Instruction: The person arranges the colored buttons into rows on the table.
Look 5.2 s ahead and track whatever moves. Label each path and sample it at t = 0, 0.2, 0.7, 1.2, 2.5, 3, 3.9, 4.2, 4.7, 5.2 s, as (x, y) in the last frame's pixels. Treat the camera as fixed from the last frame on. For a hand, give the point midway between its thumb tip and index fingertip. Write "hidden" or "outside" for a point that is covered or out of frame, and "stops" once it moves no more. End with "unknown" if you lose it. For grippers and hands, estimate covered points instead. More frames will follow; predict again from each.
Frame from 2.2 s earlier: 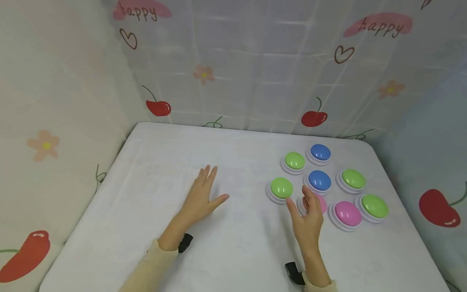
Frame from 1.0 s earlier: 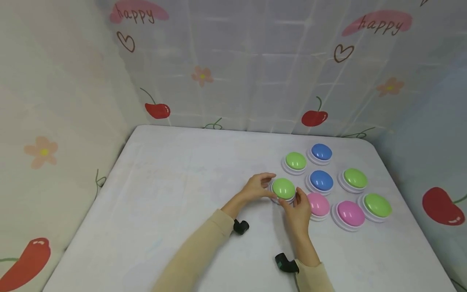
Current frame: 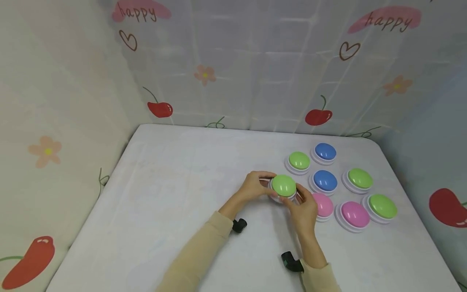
green push button: (283, 187) (276, 182) (237, 162) (201, 157) (189, 165) stops
left hand: (279, 185) (273, 181) (233, 162) (198, 159) (186, 167) (182, 165) (283, 188) (304, 195) (315, 200) (316, 203)
right hand: (291, 190) (284, 185) (245, 163) (210, 158) (197, 164) (203, 166) (326, 209) (335, 210) (331, 210) (329, 210)

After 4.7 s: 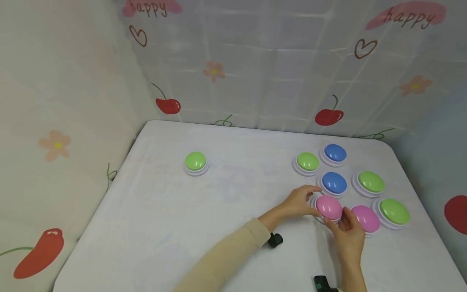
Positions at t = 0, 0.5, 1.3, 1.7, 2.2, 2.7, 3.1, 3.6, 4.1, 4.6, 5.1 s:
light pink push button: (328, 208) (328, 208) (327, 209) (326, 209) (325, 209) (319, 200) (292, 174) (249, 156) (229, 156) (223, 161) (223, 162)
left hand: (324, 202) (324, 205) (322, 206) (322, 206) (321, 207) (315, 198) (288, 173) (246, 157) (225, 158) (219, 163) (219, 162)
right hand: (339, 214) (338, 213) (337, 215) (336, 214) (335, 213) (327, 203) (300, 177) (256, 157) (236, 156) (230, 161) (230, 161)

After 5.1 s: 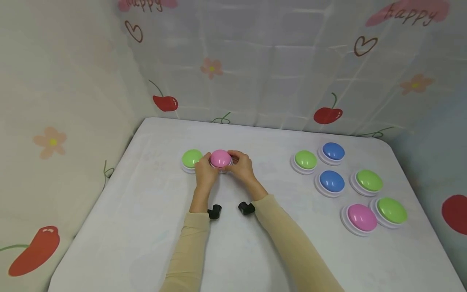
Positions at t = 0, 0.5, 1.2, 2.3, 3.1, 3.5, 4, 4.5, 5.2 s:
magenta push button: (360, 219) (360, 219) (360, 219) (360, 219) (360, 218) (356, 215) (324, 199) (290, 176) (254, 161)
left hand: (217, 161) (217, 160) (217, 156) (331, 201) (336, 212) (332, 208) (320, 196) (286, 175) (250, 162)
right hand: (228, 159) (227, 160) (234, 160) (374, 213) (369, 218) (364, 215) (330, 198) (295, 176) (259, 160)

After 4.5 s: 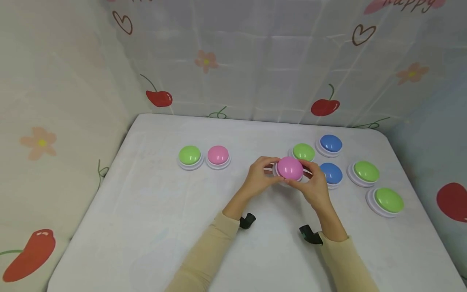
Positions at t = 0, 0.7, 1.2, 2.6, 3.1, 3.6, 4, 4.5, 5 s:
magenta push button: (290, 170) (253, 155) (247, 156) stops
green push button: (303, 153) (303, 153) (303, 153) (303, 153) (303, 153) (303, 153) (302, 154) (303, 153) (296, 160)
left hand: (285, 169) (248, 156) (244, 159) (270, 158) (285, 172) (291, 179) (290, 178) (286, 176) (284, 162)
right hand: (294, 170) (257, 154) (251, 155) (286, 178) (306, 165) (310, 154) (307, 154) (307, 154) (300, 161)

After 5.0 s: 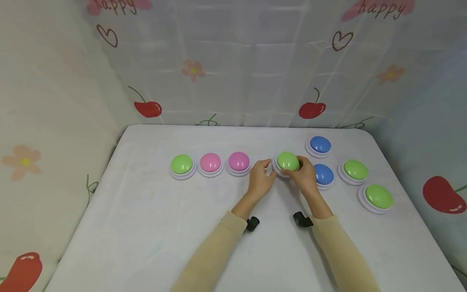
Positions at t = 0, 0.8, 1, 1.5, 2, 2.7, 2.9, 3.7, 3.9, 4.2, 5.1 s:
green push button: (287, 163) (273, 164) (271, 163) stops
blue push button: (322, 175) (322, 175) (322, 175) (322, 175) (322, 175) (322, 175) (322, 175) (321, 176) (321, 176) (316, 173) (260, 198)
left hand: (276, 166) (270, 169) (269, 167) (268, 166) (267, 165) (305, 195) (307, 198) (305, 198) (303, 196) (293, 186) (256, 198)
right hand: (292, 164) (278, 164) (276, 163) (273, 162) (284, 160) (334, 172) (331, 174) (326, 176) (327, 176) (323, 173) (265, 198)

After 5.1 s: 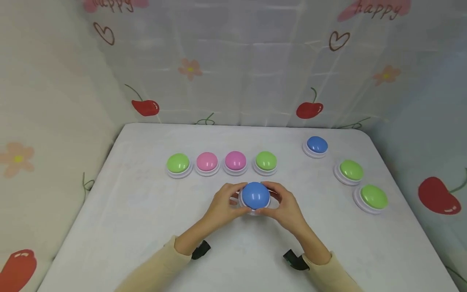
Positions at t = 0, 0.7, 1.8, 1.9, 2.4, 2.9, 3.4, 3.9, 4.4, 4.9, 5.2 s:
blue push button: (255, 197) (202, 198) (173, 194) stops
left hand: (251, 197) (198, 199) (169, 195) (169, 195) (165, 192) (191, 193) (271, 209) (313, 201) (310, 201) stops
right hand: (261, 197) (208, 198) (181, 193) (181, 193) (183, 192) (240, 205) (370, 193) (383, 198) (379, 200) stops

